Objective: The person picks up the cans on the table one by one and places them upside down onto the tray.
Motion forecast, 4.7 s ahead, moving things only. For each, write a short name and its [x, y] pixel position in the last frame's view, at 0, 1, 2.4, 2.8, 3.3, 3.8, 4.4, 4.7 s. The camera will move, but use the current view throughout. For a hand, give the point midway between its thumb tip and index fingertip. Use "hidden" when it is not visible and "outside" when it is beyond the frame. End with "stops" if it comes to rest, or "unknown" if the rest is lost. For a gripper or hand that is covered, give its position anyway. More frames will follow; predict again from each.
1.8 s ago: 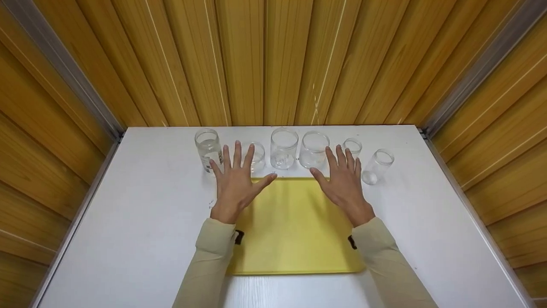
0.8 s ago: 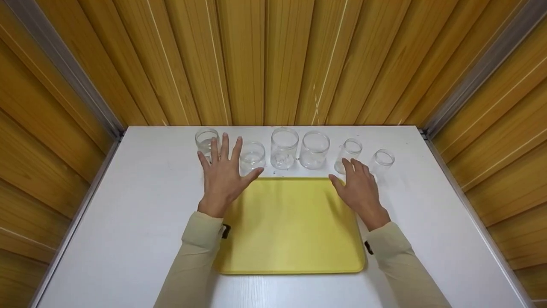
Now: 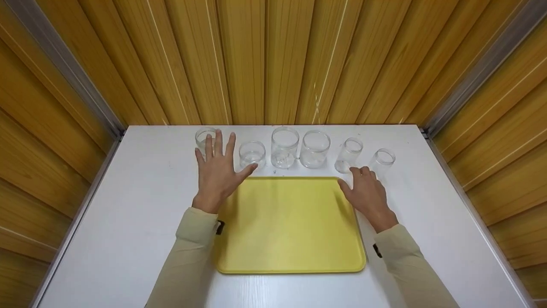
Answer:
left hand: [249, 152] [240, 145] [232, 136] [231, 136] [230, 135] [227, 135] [218, 135] [217, 136]
right hand: [351, 178] [356, 188] [355, 199] stops

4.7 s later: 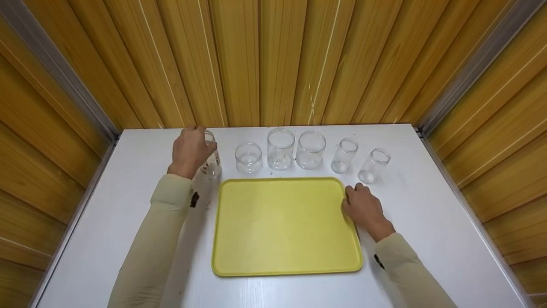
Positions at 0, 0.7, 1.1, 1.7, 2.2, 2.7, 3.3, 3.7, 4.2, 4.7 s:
tall clear jar with patterned label: [208, 154] [207, 154] [210, 154] [214, 155] [218, 155] [221, 156] [228, 158] [234, 159] [238, 159] [245, 159]
left hand: [213, 139] [210, 138] [210, 136] [211, 135] [212, 136] [212, 137] [215, 139] [219, 142] [220, 142] [224, 145]

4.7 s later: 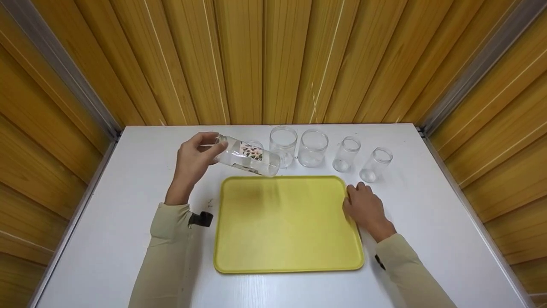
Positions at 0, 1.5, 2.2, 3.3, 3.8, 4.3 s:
tall clear jar with patterned label: [248, 157] [257, 155] [258, 155] stops
right hand: [354, 200] [354, 201] [353, 199] [321, 156] [316, 151] [312, 149]

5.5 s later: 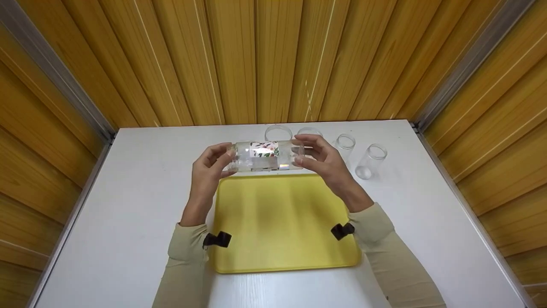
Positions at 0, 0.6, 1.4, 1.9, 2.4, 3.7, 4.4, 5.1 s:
tall clear jar with patterned label: [268, 157] [274, 162] [293, 163] [302, 165] [313, 166] [321, 176] [318, 178] [323, 184]
left hand: [236, 151] [237, 156] [232, 165] [230, 172] [229, 176] [218, 195] stops
right hand: [301, 151] [306, 154] [308, 160] [311, 162] [319, 163] [326, 170] stops

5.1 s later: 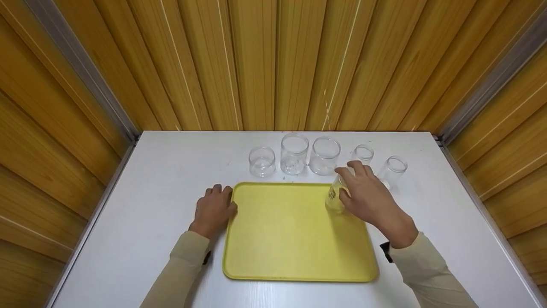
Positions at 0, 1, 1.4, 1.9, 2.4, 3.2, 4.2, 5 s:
right hand: [344, 182] [347, 186] [347, 185] [346, 183] [347, 181] [366, 164] [382, 156] [392, 155]

